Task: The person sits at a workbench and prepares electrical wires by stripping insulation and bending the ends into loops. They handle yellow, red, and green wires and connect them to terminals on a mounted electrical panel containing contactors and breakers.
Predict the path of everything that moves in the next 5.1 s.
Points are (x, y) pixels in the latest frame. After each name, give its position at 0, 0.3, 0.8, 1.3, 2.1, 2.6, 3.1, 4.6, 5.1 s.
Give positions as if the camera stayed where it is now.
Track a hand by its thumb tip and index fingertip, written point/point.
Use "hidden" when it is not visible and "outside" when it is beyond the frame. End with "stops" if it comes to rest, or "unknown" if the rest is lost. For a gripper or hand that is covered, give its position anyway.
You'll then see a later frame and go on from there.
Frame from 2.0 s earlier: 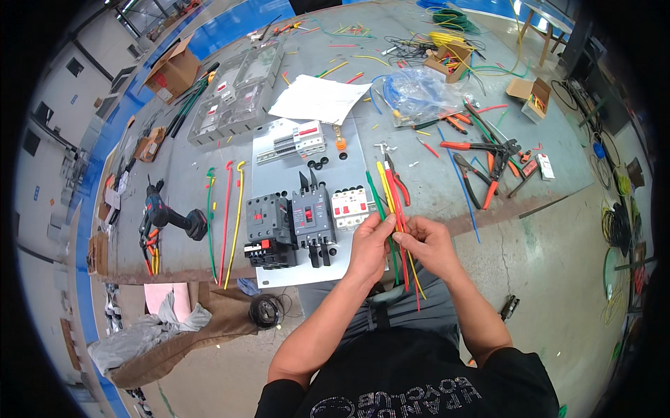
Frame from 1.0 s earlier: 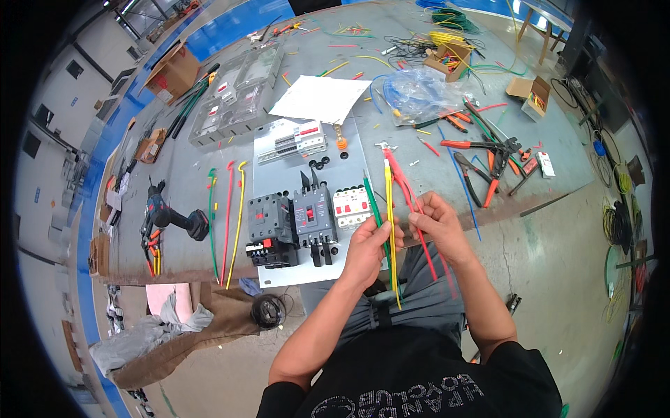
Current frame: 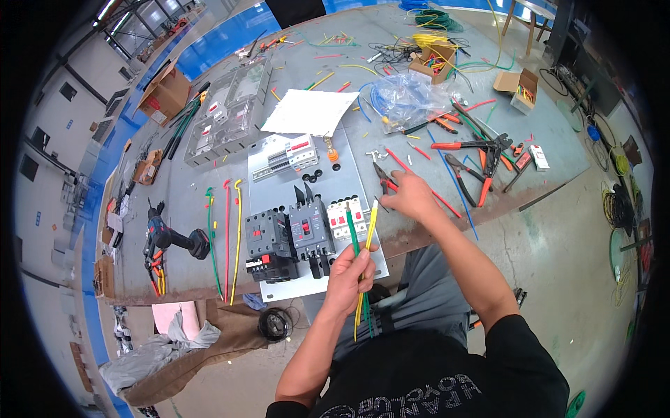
pair of yellow wires: (365, 261) (364, 268) (361, 274) (364, 281) (374, 277) (379, 274) (395, 224) (415, 207) (415, 207)
pair of green wires: (359, 263) (358, 266) (353, 277) (355, 283) (368, 281) (369, 248) (382, 206) (266, 306) (288, 331)
red and black needle-nose pliers: (386, 182) (403, 214) (407, 227) (413, 235) (409, 251) (406, 190) (409, 170) (427, 162) (427, 162)
metal electrical panel with breakers: (310, 214) (310, 214) (310, 214) (310, 214) (310, 214) (310, 214) (310, 214) (310, 208) (347, 241)
white printed paper sheet: (310, 112) (310, 112) (310, 112) (310, 112) (310, 112) (310, 112) (310, 112) (310, 112) (329, 133)
left hand: (366, 251)/(376, 249) (367, 258)/(377, 257) (366, 266)/(375, 264) (369, 270)/(377, 269) (380, 269)/(378, 270) (378, 231)/(383, 226) (387, 182)/(388, 184) (265, 288)/(269, 291) (302, 326)/(305, 332)
right hand: (385, 197)/(394, 181) (409, 217)/(396, 221) (408, 242)/(406, 230) (415, 247)/(418, 232) (411, 262)/(413, 250) (405, 200)/(409, 184) (411, 181)/(414, 167) (385, 255)/(381, 265) (428, 288)/(425, 297)

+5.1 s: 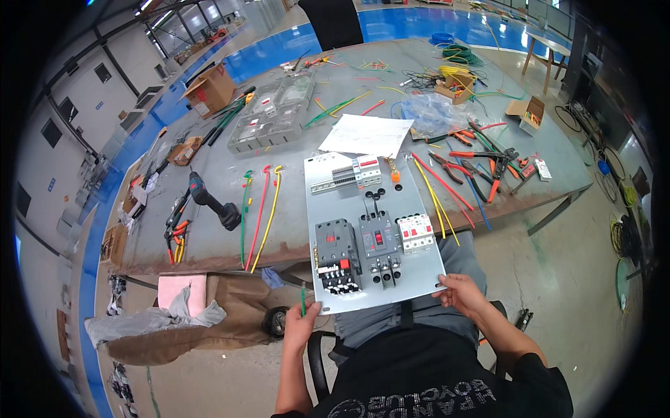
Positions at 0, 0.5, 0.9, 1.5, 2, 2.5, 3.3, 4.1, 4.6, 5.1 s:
pair of green wires: (304, 306) (306, 314) (267, 225) (275, 210) stops
metal electrical panel with breakers: (372, 228) (375, 239) (376, 235) (376, 236) (376, 236) (376, 236) (369, 219) (371, 217) (366, 210) (360, 206)
white printed paper sheet: (366, 136) (370, 141) (373, 141) (370, 142) (370, 142) (370, 142) (361, 130) (363, 130) (363, 124) (365, 119)
left hand: (318, 303)/(320, 310) (314, 313)/(317, 323) (269, 226)/(270, 232) (296, 215)/(287, 205) (295, 289)/(293, 289) (310, 330)/(315, 336) (322, 283)/(329, 289) (323, 290)/(331, 289) (313, 281)/(321, 279) (306, 279)/(323, 277)
right hand: (443, 274)/(439, 284) (453, 283)/(446, 300) (448, 279)/(441, 296) (479, 239)/(487, 247) (488, 263)/(492, 272) (469, 264)/(469, 270) (438, 247)/(429, 255) (441, 252)/(432, 259) (426, 271)/(426, 272) (449, 241)/(450, 245)

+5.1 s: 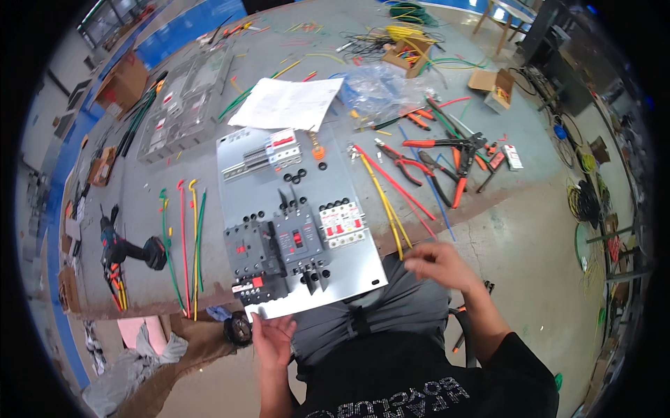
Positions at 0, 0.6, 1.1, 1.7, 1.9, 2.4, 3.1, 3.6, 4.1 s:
left hand: (252, 314)/(269, 306) (289, 304)/(306, 300) (286, 314)/(303, 308) (303, 315)/(315, 309) (311, 318)/(320, 311) (306, 317)/(316, 311) (308, 317)/(315, 313) (302, 326)/(310, 320) (306, 322)/(314, 316)
right hand: (408, 263)/(409, 263) (457, 186)/(462, 184) (407, 170)/(414, 165) (433, 182)/(438, 175) (435, 179)/(438, 171) (479, 128)/(483, 128) (456, 123)/(458, 119) (392, 119)/(389, 107) (374, 121)/(363, 110)

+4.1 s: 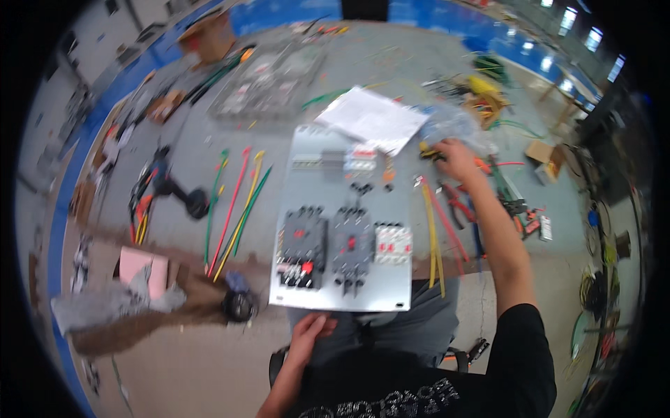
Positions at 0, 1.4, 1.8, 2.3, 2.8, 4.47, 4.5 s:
black and yellow T-handle hex key: (432, 154) (372, 246) (352, 252) (334, 241) (346, 253) stops
left hand: (321, 318)/(329, 315) (337, 300)/(336, 292) (330, 276)/(325, 259) (335, 258)/(340, 252) (343, 266)/(345, 256) (327, 273)/(315, 256) (327, 271)/(313, 254)
right hand: (442, 160)/(436, 148) (365, 261)/(364, 247) (342, 267)/(338, 254) (317, 264)/(328, 249) (316, 285)/(326, 258) (373, 263)/(347, 252) (373, 259)/(350, 250)

